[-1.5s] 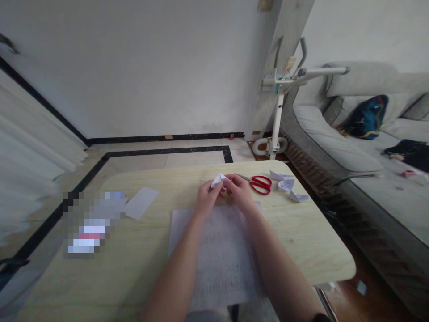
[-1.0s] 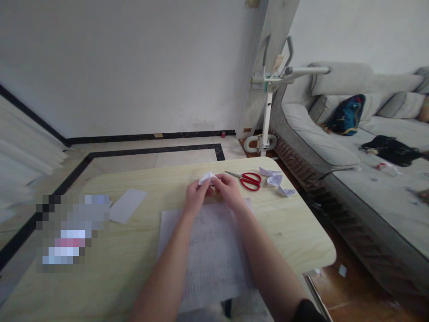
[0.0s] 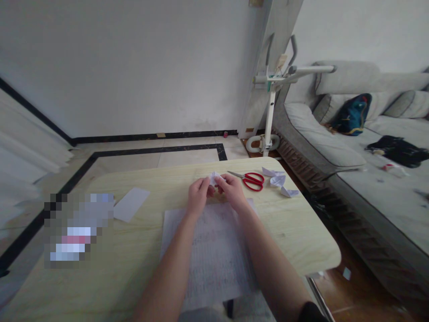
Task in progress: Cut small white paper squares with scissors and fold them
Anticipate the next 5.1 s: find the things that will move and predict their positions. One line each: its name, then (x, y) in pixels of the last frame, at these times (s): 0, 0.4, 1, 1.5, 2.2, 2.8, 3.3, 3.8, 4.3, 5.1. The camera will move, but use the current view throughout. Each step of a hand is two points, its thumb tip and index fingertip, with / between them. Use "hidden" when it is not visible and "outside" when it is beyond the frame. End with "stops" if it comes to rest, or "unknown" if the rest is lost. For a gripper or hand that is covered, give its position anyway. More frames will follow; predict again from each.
left hand: (210, 178)/(212, 188) (212, 179)/(213, 189) (212, 179)/(212, 190) (211, 178)/(212, 192) (214, 184)/(216, 175) (206, 178)/(206, 179) (206, 179)/(207, 178) (205, 178)/(206, 179) (210, 177)/(210, 176) (208, 177)/(212, 177)
right hand: (217, 177)/(216, 185) (217, 177)/(217, 186) (218, 177)/(216, 186) (218, 177)/(216, 186) (220, 174)/(218, 184) (211, 186)/(207, 176) (210, 187)/(207, 181) (212, 184)/(208, 182) (214, 181)/(213, 181) (214, 178)/(213, 178)

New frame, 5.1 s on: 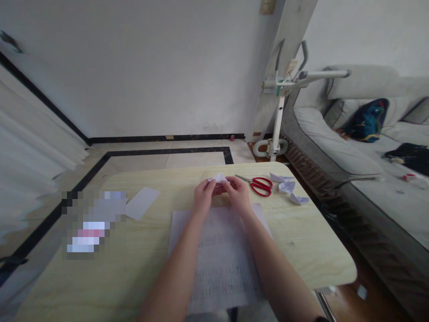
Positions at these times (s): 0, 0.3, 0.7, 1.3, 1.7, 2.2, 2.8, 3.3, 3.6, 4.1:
right hand: (223, 181)/(222, 181) (224, 181)/(222, 181) (223, 181)/(222, 181) (223, 182)/(222, 182) (223, 181)/(222, 182) (222, 181)/(224, 185) stops

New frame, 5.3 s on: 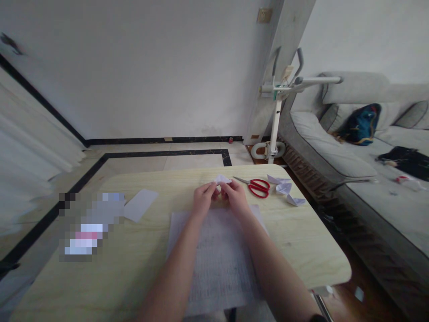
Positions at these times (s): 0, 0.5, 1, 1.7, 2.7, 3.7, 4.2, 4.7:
right hand: (221, 183)/(223, 189) (224, 181)/(225, 189) (224, 181)/(224, 190) (229, 180)/(227, 190) (227, 181)/(226, 190) (220, 182)/(222, 191) (228, 180)/(227, 190) (230, 178)/(227, 187)

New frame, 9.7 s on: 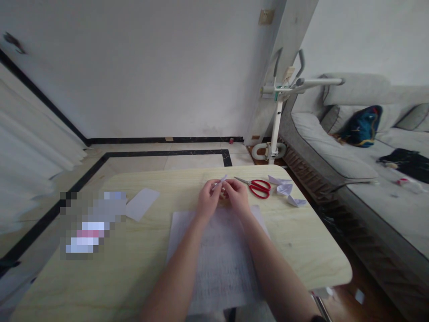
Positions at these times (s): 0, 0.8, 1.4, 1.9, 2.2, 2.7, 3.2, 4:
left hand: (222, 183)/(222, 182) (220, 184)/(221, 182) (219, 184)/(220, 180) (221, 185)/(222, 179) (219, 186)/(221, 179) (211, 186)/(216, 180) (211, 185)/(216, 181) (219, 182)/(217, 180)

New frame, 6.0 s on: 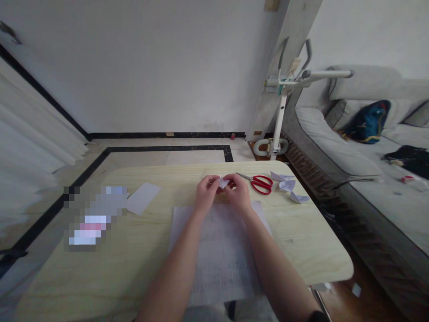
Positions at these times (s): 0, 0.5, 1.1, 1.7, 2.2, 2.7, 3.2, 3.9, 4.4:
left hand: (220, 179)/(220, 180) (220, 181)/(222, 179) (217, 178)/(218, 178) (222, 181)/(223, 186) (217, 177)/(220, 185) (221, 180)/(223, 188) stops
right hand: (226, 187)/(223, 181) (225, 178)/(223, 179) (231, 176)/(230, 178) (226, 178)/(225, 181) (220, 183)/(218, 182) (226, 179)/(226, 183) stops

